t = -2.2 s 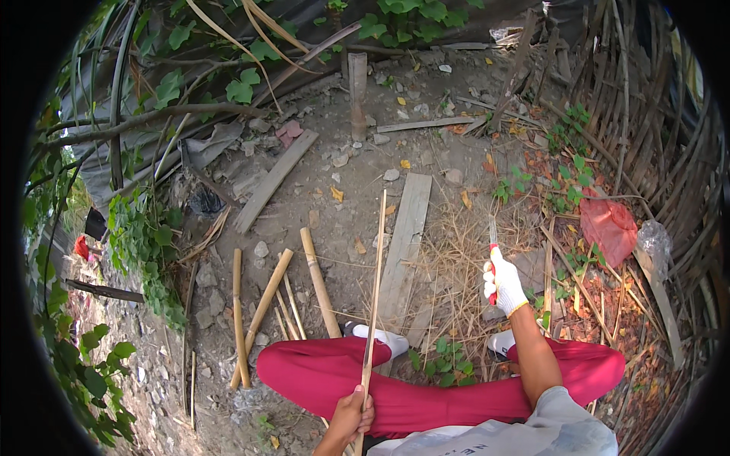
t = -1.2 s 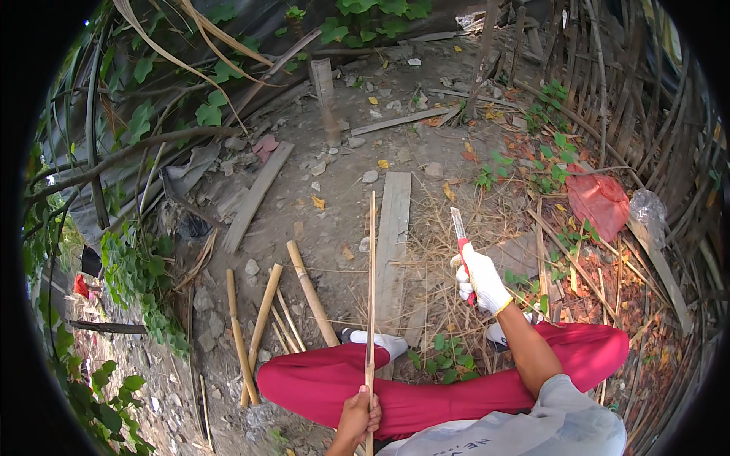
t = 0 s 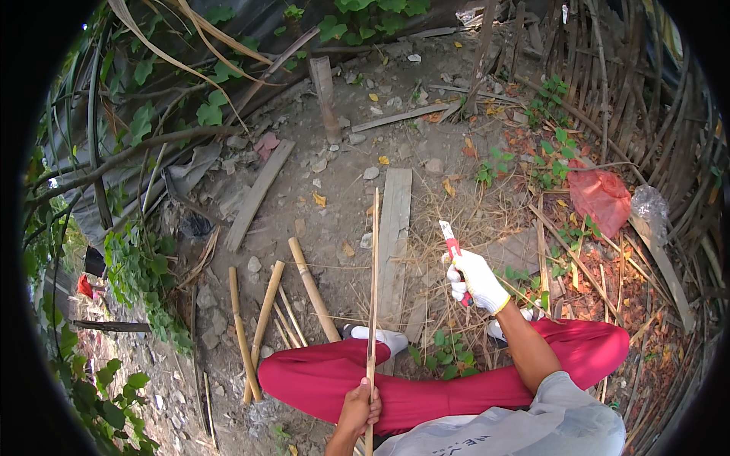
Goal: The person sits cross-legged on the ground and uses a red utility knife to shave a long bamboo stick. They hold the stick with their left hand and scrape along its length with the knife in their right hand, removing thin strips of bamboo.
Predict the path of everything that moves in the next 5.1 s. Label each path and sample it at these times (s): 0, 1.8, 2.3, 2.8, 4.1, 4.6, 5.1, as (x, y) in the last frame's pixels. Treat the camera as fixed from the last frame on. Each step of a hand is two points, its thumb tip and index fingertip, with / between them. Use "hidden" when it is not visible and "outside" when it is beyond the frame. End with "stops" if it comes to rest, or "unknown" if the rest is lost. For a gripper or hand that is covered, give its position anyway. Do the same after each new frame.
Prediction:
long thin bamboo strip: (373, 323) (412, 350) (406, 355) (385, 319) (407, 346) (413, 343) (390, 320)
red utility knife: (455, 253) (438, 269) (486, 241) (424, 294) (435, 275) (483, 249) (418, 298)
left hand: (364, 377)/(375, 397) (399, 383)/(400, 404) (374, 417)/(379, 437) (378, 353)/(388, 370) (394, 385)/(399, 403) (362, 425)/(374, 437) (379, 360)/(388, 381)
right hand: (454, 259)/(444, 261) (445, 272)/(448, 274) (484, 246)/(489, 248) (425, 299)/(426, 288) (426, 278)/(436, 282) (475, 251)/(483, 259) (417, 302)/(420, 292)

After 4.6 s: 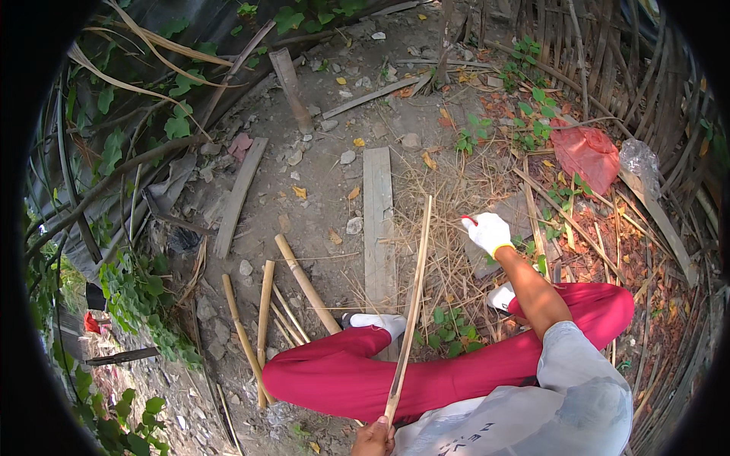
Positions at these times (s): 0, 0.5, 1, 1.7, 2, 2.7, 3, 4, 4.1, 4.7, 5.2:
long thin bamboo strip: (412, 325) (383, 305) (393, 305) (407, 316) (435, 324) (394, 290) (396, 308) (395, 333) (397, 334) (403, 352) (397, 356)
red utility knife: (471, 220) (408, 279) (410, 288) (420, 301) (453, 248) (413, 298) (413, 295) (408, 271) (410, 264) (427, 248) (472, 215)
left hand: (372, 414)/(386, 425) (377, 348)/(389, 368) (387, 336)/(396, 361) (398, 359)/(404, 381) (412, 373)/(416, 396) (406, 344)/(406, 345) (402, 346)/(399, 357) (402, 378)/(398, 389) (402, 381)/(398, 391) (400, 411)/(399, 415) (388, 422)/(385, 429)
right hand: (463, 223)/(472, 230) (408, 284)/(410, 273) (408, 295)/(418, 287) (418, 304)/(423, 297) (443, 258)/(452, 260) (411, 309)/(418, 296) (410, 305)/(421, 297) (402, 276)/(414, 275) (404, 271)/(415, 269) (421, 252)/(436, 253) (465, 217)/(480, 223)

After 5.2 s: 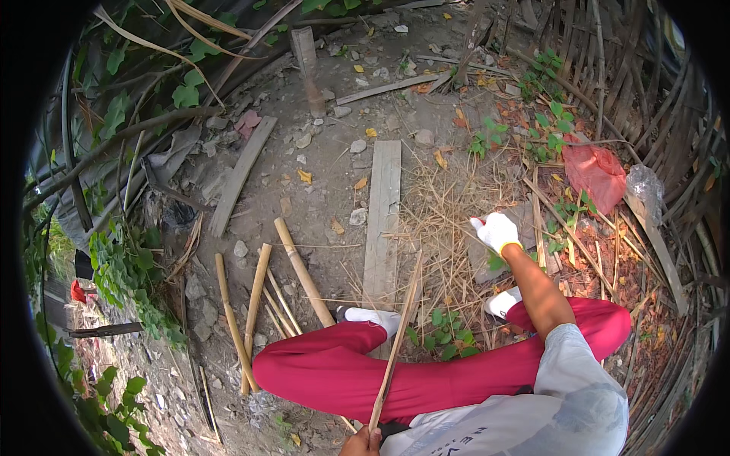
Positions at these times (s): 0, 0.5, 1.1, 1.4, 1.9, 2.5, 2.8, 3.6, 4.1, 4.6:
long thin bamboo strip: (392, 356) (401, 288) (398, 290) (400, 299) (386, 327) (420, 337) (355, 314) (337, 291) (351, 296) (358, 289)
red utility knife: (478, 219) (436, 261) (417, 278) (418, 281) (400, 285) (467, 226) (462, 272) (475, 239) (479, 235) (449, 255)
left hand: (380, 423)/(374, 430) (389, 332)/(401, 350) (391, 323)/(400, 337) (393, 332)/(404, 350) (385, 349)/(394, 366) (384, 418)/(389, 426) (354, 395)/(362, 404) (331, 383)/(330, 387) (345, 380)/(348, 386) (359, 372)/(367, 383)
right hand: (472, 221)/(485, 228) (424, 272)/(439, 265) (420, 282)/(429, 284) (425, 283)/(432, 284) (413, 281)/(417, 280) (470, 233)/(473, 233) (468, 269)/(470, 266) (474, 251)/(480, 237) (464, 248)/(478, 234) (444, 269)/(450, 227)

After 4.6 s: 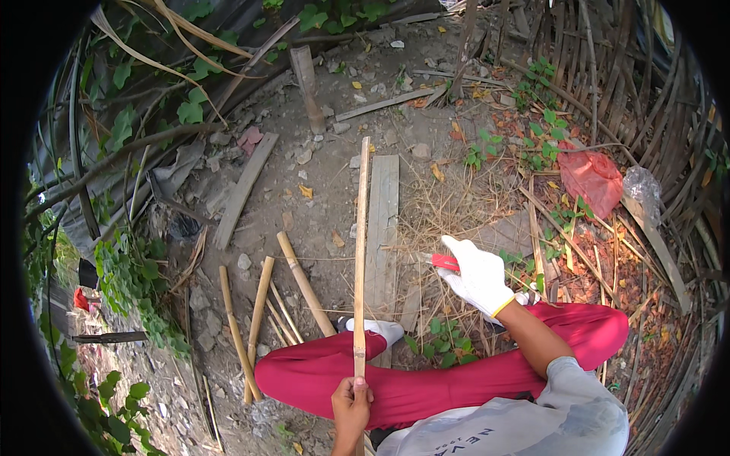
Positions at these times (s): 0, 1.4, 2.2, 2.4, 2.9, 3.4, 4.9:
long thin bamboo strip: (359, 296) (343, 274) (373, 262) (359, 262) (391, 253) (361, 251) (375, 280)
red utility knife: (446, 263) (418, 290) (420, 316) (435, 309) (424, 325) (438, 312) (437, 271)
left hand: (360, 377)/(367, 388) (377, 344)/(365, 341) (388, 315)/(382, 313) (384, 311)/(377, 306) (410, 325)/(401, 317) (385, 316)/(381, 319) (387, 321)/(383, 326)
right hand: (442, 277)/(447, 236) (426, 302)/(425, 282) (429, 323)/(428, 308) (437, 319)/(440, 302) (426, 336)/(433, 319) (443, 323)/(449, 306) (429, 276)/(440, 272)

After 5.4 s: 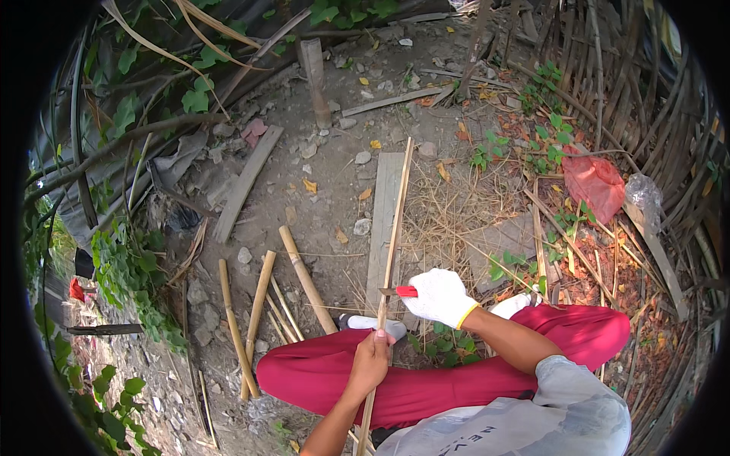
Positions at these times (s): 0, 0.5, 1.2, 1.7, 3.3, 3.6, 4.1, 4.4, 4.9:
long thin bamboo strip: (384, 299) (389, 323) (401, 350) (391, 321) (414, 344) (413, 341) (362, 304) (370, 302) (397, 295)
red utility knife: (408, 292) (406, 287) (435, 250) (448, 253) (454, 243) (448, 239) (472, 256) (486, 241) (438, 280)
left hand: (381, 330)/(391, 343) (395, 342)/(391, 355) (391, 417)/(388, 430) (380, 368)/(390, 390) (387, 410)/(390, 424) (395, 420)/(395, 428) (358, 390)/(371, 403) (369, 384)/(380, 394) (396, 349)/(409, 358)
right hand: (404, 294)/(420, 295) (416, 288)/(420, 285) (445, 246)/(448, 246) (444, 263)/(451, 264) (463, 240)/(466, 242) (460, 238)/(463, 240) (469, 264)/(475, 263) (475, 247)/(484, 250) (427, 286)/(441, 285)

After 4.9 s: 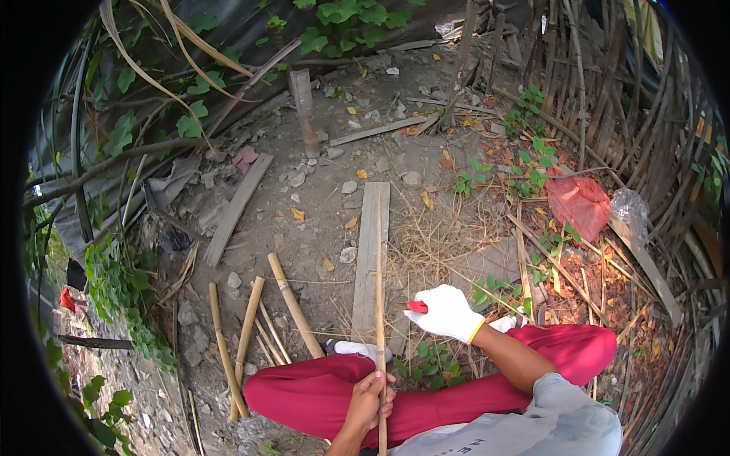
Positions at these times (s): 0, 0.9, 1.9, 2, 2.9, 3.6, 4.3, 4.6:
long thin bamboo strip: (380, 321) (381, 321) (375, 349) (376, 355) (358, 378) (302, 344) (300, 338) (301, 338)
red utility knife: (419, 307) (410, 318) (387, 327) (387, 323) (469, 271) (511, 252) (517, 246) (518, 245)
left hand: (379, 372)/(392, 381) (372, 369)/(388, 381) (367, 373)/(382, 395) (368, 372)/(382, 393) (349, 413)/(363, 432) (309, 394)/(329, 411) stops
right hand: (409, 313)/(422, 311) (403, 325)/(414, 322) (398, 325)/(403, 324) (397, 322)/(402, 321) (474, 272)/(476, 271) (497, 256)/(512, 263) (498, 245)/(515, 256) (500, 244)/(517, 255)

